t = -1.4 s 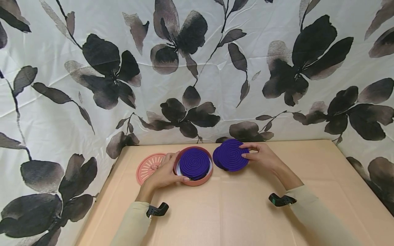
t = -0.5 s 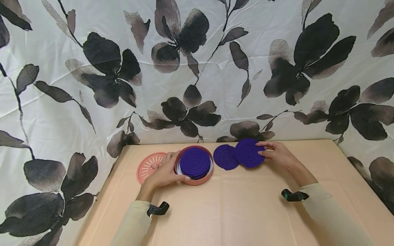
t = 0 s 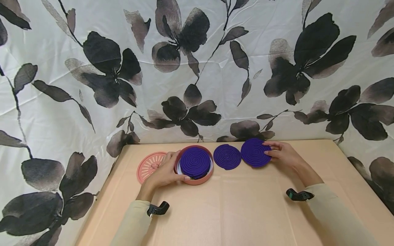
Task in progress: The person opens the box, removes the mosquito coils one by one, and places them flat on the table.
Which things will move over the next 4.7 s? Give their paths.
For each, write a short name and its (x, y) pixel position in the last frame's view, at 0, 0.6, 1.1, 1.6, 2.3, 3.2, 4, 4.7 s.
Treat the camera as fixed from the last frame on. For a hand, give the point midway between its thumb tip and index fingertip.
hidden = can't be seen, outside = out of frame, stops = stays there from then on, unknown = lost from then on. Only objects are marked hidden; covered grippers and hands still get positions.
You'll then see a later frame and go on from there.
right hand: (264, 149) (267, 150) (267, 151) (263, 146) (242, 145) (218, 149) (201, 156) (193, 158)

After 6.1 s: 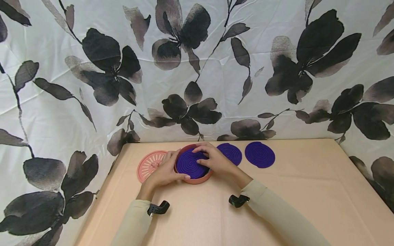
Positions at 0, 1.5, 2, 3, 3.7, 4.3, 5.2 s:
purple mosquito coil: (193, 163) (194, 162) (196, 158) (209, 151) (225, 151) (237, 151) (258, 151)
right hand: (193, 158) (200, 160) (202, 155) (216, 147) (232, 146) (245, 147) (268, 148)

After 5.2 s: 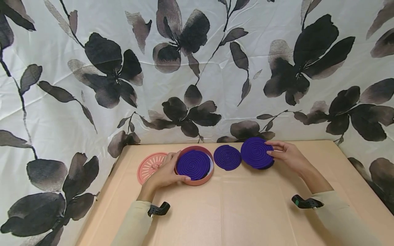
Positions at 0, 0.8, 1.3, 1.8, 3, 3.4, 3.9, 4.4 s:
purple mosquito coil: (257, 152) (271, 150) (278, 149) (283, 150) (293, 156) (290, 152) stops
right hand: (267, 148) (281, 145) (288, 145) (293, 145) (302, 151) (303, 144) (293, 140) (279, 139)

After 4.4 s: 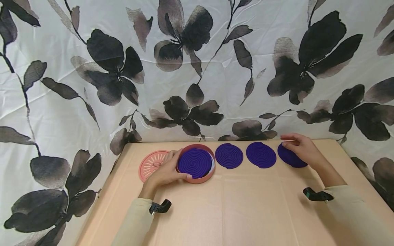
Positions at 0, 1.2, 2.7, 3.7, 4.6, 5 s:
right hand: (282, 140) (241, 141) (205, 151) (194, 156) (196, 156) (197, 159)

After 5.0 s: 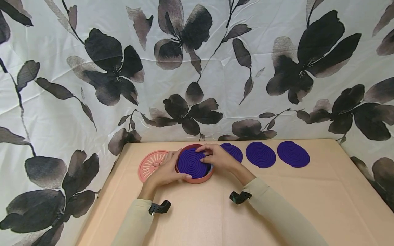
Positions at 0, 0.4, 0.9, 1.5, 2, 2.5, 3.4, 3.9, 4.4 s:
purple mosquito coil: (195, 163) (194, 162) (196, 161) (199, 159) (204, 158) (211, 158) (225, 160) (229, 168) (231, 173)
right hand: (197, 157) (198, 156) (200, 156) (206, 153) (211, 153) (219, 153) (232, 157) (236, 162) (238, 167)

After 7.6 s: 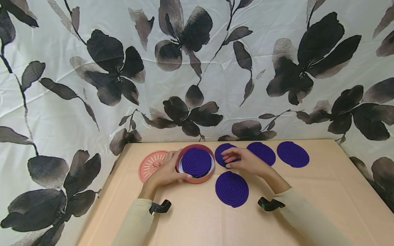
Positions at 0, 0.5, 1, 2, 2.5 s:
right hand: (224, 161) (214, 158) (204, 157) (190, 158) (187, 159)

